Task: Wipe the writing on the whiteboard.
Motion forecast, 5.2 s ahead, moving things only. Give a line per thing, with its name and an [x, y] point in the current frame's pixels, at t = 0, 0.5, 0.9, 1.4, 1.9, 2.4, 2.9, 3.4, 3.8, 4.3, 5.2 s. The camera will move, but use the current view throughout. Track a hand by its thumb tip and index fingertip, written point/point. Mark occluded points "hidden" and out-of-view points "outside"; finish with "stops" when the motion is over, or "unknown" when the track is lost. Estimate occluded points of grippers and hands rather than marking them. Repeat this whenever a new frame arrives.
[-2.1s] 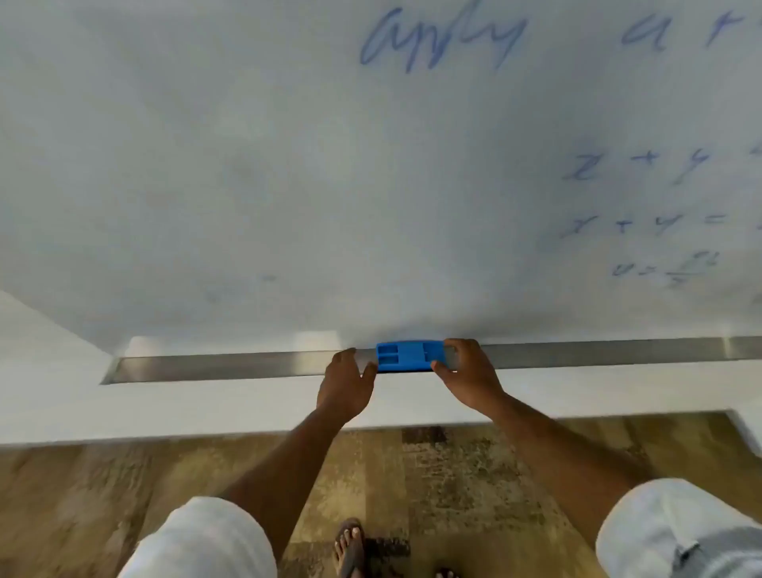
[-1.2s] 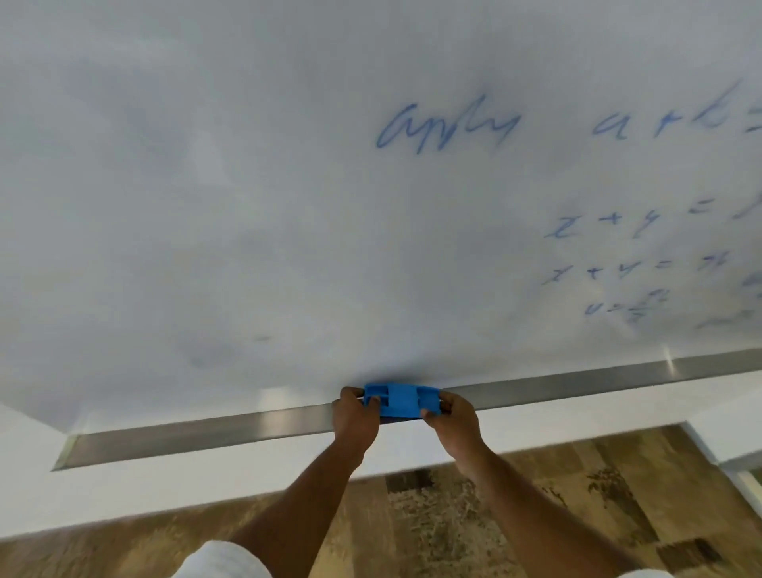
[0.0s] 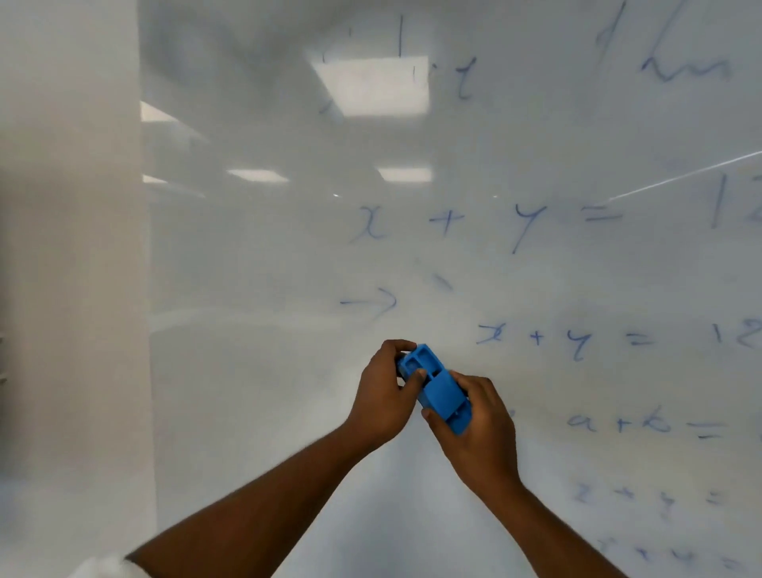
blue whiteboard eraser: [438, 390] [377, 196] [347, 166] [353, 100] [332, 90] [292, 93] [319, 44] [361, 42] [359, 112] [378, 117] [433, 158]
left hand: [416, 369]/[413, 349] [286, 188]/[270, 152] [275, 177]/[258, 132] [273, 182]/[258, 137] [274, 183]/[259, 137] [273, 184]/[259, 138] [271, 184]/[258, 139] [271, 184]/[258, 139] [272, 186]/[259, 140] [272, 187]/[259, 141] [309, 170]/[302, 129]
right hand: [423, 413]/[450, 379] [369, 220]/[398, 182] [345, 186]/[365, 139] [345, 120]/[376, 74] [324, 108]/[354, 68] [291, 111]/[308, 65] [310, 61]/[337, 24] [350, 58]/[382, 22] [355, 131]/[376, 83] [374, 134]/[397, 88] [445, 183]/[446, 135]

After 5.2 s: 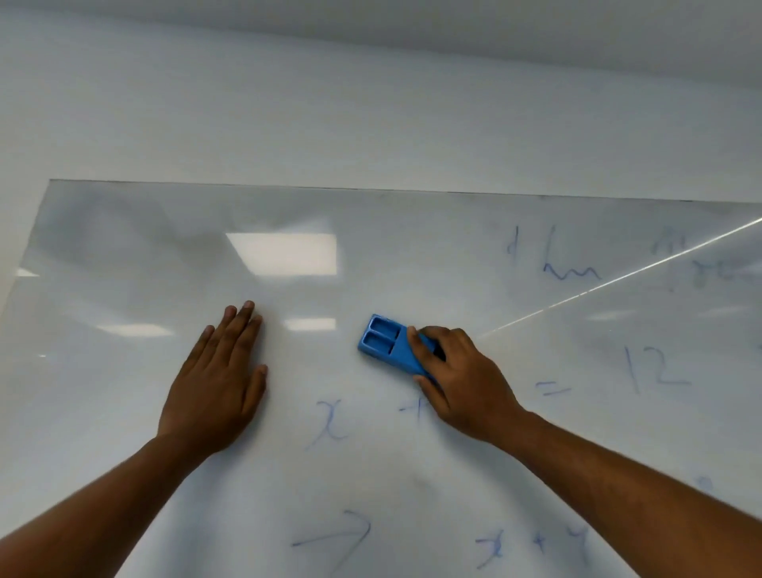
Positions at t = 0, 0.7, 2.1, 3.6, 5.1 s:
blue whiteboard eraser: [404, 347] [599, 274] [542, 265] [608, 269] [565, 303]
left hand: [261, 366]/[251, 318] [381, 332]/[356, 286] [448, 311]/[417, 269] [449, 313]/[419, 270] [505, 310]/[486, 265]
right hand: [419, 372]/[414, 326] [585, 300]/[610, 270] [538, 287]/[550, 251] [600, 289]/[620, 259] [570, 327]/[578, 290]

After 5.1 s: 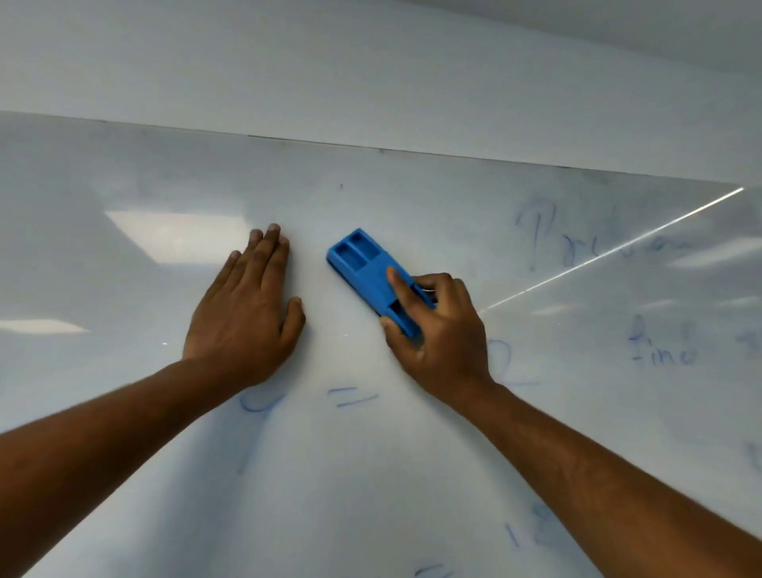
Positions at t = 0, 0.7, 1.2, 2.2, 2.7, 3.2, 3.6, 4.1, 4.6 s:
blue whiteboard eraser: [381, 282] [558, 265] [560, 267] [601, 202] [646, 242] [673, 239] [727, 244] [694, 233] [637, 223]
left hand: [295, 291]/[277, 231] [468, 267]/[446, 218] [483, 274]/[446, 223] [479, 273]/[448, 222] [482, 273]/[446, 225] [499, 270]/[467, 224] [571, 272]/[539, 224] [577, 274]/[540, 229] [580, 274]/[542, 228]
right hand: [386, 314]/[396, 265] [552, 290]/[572, 252] [566, 293]/[574, 253] [591, 220]/[617, 193] [629, 262]/[658, 237] [657, 257]/[683, 230] [713, 262]/[742, 243] [677, 248]/[703, 221] [634, 245]/[645, 208]

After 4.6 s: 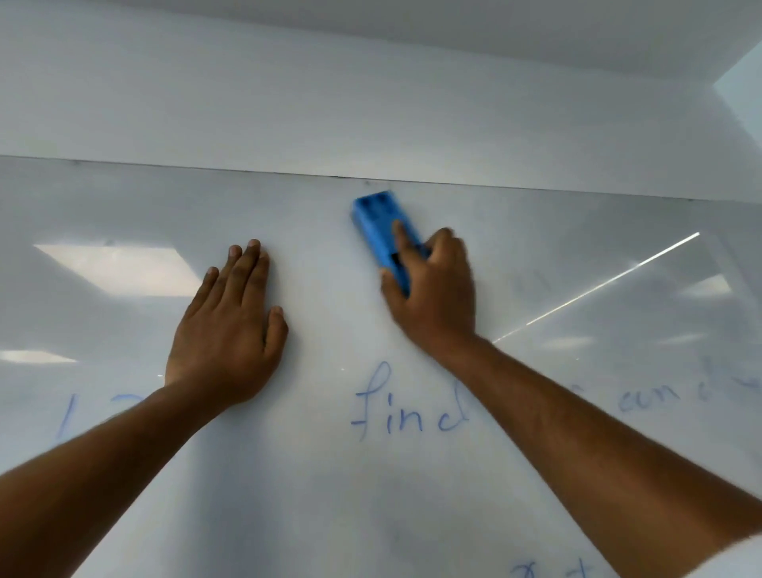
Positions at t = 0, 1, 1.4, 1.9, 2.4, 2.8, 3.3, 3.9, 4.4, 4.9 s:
blue whiteboard eraser: [392, 241] [464, 326] [490, 345] [392, 464] [368, 434] [373, 464] [437, 482] [603, 401] [665, 391] outside
left hand: [276, 307]/[259, 249] [274, 312]/[254, 257] [284, 378]/[265, 313] [275, 433]/[260, 364] [277, 434]/[262, 363] [271, 437]/[258, 365] [272, 436]/[256, 366] [314, 446]/[298, 368] [447, 456]/[428, 380] [462, 448]/[439, 375]
right hand: [387, 268]/[406, 221] [468, 358]/[482, 305] [488, 382]/[510, 325] [409, 507]/[403, 438] [386, 469]/[376, 406] [391, 502]/[379, 436] [455, 519]/[452, 453] [594, 436]/[637, 393] [661, 425]/[692, 379] [761, 415]/outside

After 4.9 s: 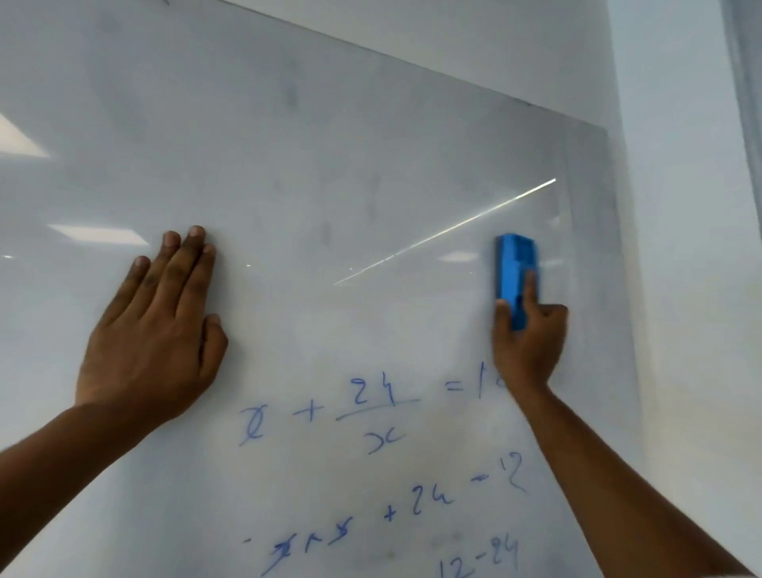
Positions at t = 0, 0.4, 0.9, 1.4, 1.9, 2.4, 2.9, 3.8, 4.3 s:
blue whiteboard eraser: [518, 280] [462, 287] [358, 274] [254, 277] outside outside outside outside hidden
left hand: [208, 312]/[196, 240] [208, 312]/[196, 241] [202, 318]/[180, 247] [25, 351]/[15, 267] outside outside outside unknown
right hand: [502, 300]/[536, 272] [462, 316]/[482, 276] [357, 309]/[374, 262] [249, 314]/[278, 266] outside/[13, 247] outside outside outside unknown

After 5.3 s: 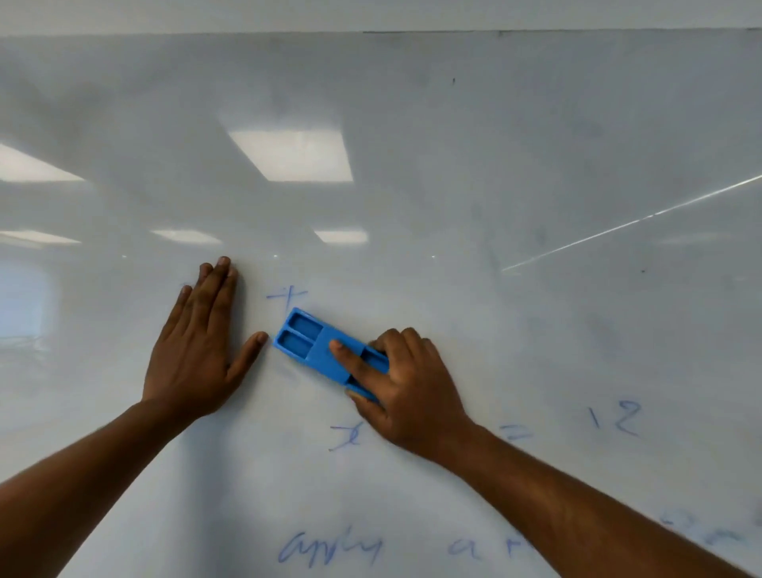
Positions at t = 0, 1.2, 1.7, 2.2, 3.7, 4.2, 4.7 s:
blue whiteboard eraser: [335, 354] [308, 251] [243, 253] [209, 259] [396, 376] [492, 413] [464, 422]
left hand: [258, 329]/[224, 268] [138, 335]/[111, 273] [127, 341]/[109, 279] [59, 399]/[52, 337] [136, 425]/[136, 364] [207, 411]/[190, 355] [242, 420]/[237, 359]
right hand: [354, 383]/[341, 333] [301, 280]/[332, 239] [237, 285]/[260, 240] [210, 295]/[224, 246] [383, 408]/[418, 372] [476, 448]/[516, 414] [463, 463]/[488, 420]

